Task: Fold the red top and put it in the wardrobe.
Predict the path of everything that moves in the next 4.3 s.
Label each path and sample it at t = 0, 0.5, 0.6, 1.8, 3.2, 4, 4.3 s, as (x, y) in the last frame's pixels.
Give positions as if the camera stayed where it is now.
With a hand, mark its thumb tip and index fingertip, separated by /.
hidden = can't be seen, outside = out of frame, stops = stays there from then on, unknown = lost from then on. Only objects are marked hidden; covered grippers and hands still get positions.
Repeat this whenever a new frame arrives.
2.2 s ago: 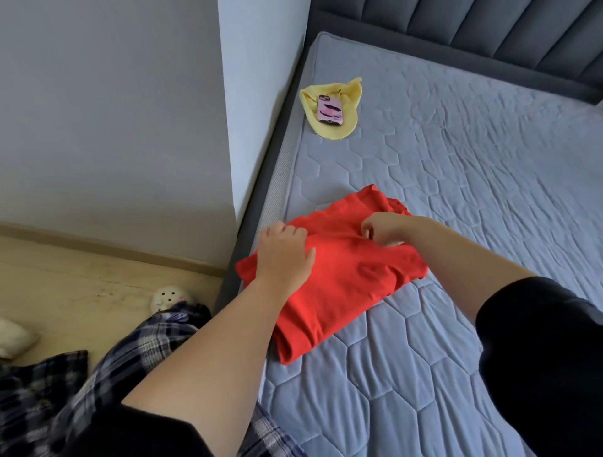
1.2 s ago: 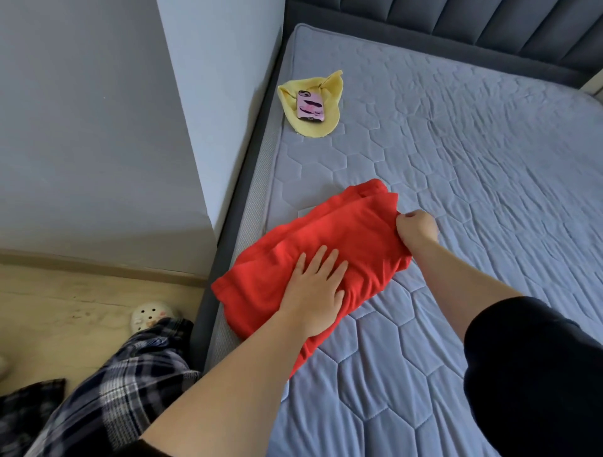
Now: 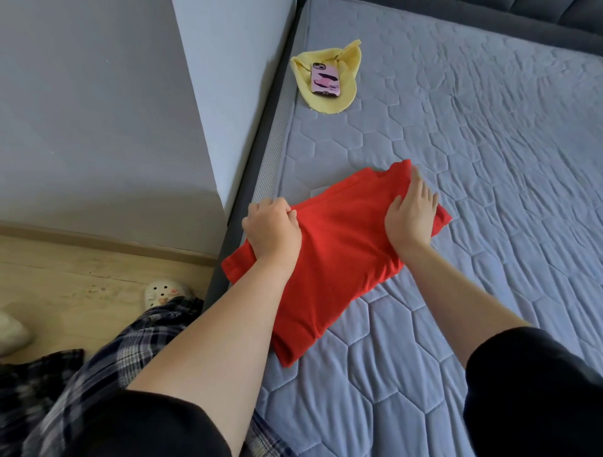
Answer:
red top: (334, 253) (335, 239) (335, 239) (308, 271) (298, 284) stops
left hand: (288, 208)/(285, 212) (351, 300)/(352, 258) (351, 292)/(350, 253) (288, 248)/(274, 237) (275, 233)/(260, 241) (293, 250)/(302, 225) (293, 261)/(293, 229)
right hand: (405, 200)/(415, 168) (418, 226)/(426, 234) (425, 216)/(417, 226) (320, 317)/(295, 318) (291, 277)/(304, 232) (307, 262)/(323, 230) (336, 275)/(347, 256)

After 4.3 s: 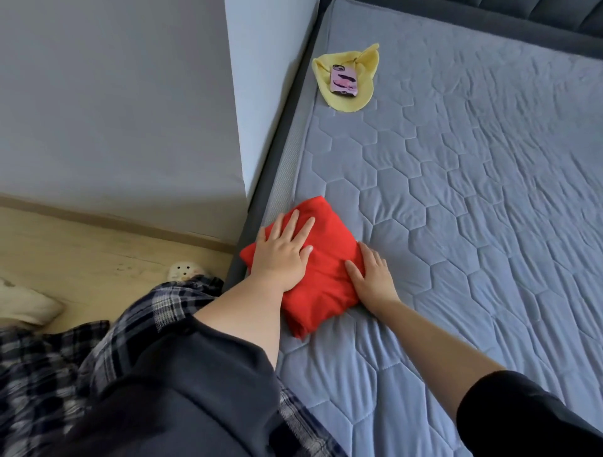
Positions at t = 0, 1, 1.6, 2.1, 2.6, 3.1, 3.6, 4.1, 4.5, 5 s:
red top: (311, 264) (313, 263) (322, 251) (299, 183) outside outside hidden hidden hidden hidden
left hand: (309, 243)/(310, 214) (328, 279)/(315, 237) (320, 248)/(311, 216) (340, 263)/(297, 167) outside outside unknown
right hand: (348, 259)/(359, 244) (327, 215)/(329, 228) (342, 226)/(340, 224) (333, 158)/(346, 156) outside outside unknown

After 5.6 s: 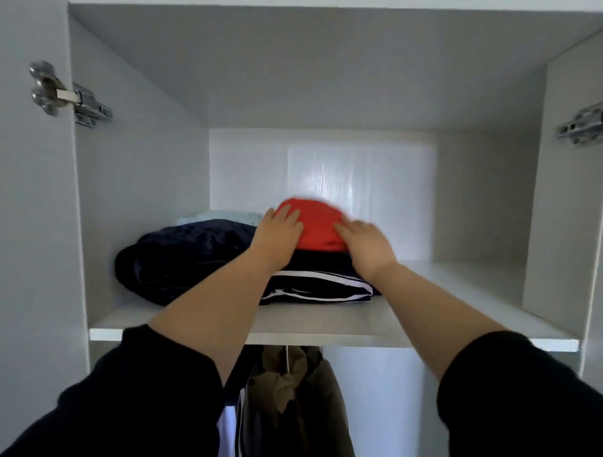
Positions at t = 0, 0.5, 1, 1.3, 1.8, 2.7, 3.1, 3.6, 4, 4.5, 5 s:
red top: (314, 226) (313, 248) (305, 249) (305, 249) (305, 249) (305, 249) (305, 249) (305, 249) (305, 249) (305, 249) hidden
white right wardrobe door: (595, 311) (595, 311) (595, 311) (595, 311) outside outside outside stops
white left wardrobe door: (38, 226) (38, 226) (38, 226) (38, 226) (38, 226) (38, 226) (38, 226) outside outside (181, 424) (217, 361)
left hand: (288, 242)/(296, 223) (306, 286)/(310, 256) outside/(516, 401) outside unknown
right hand: (354, 245)/(336, 220) (362, 289)/(351, 253) outside unknown

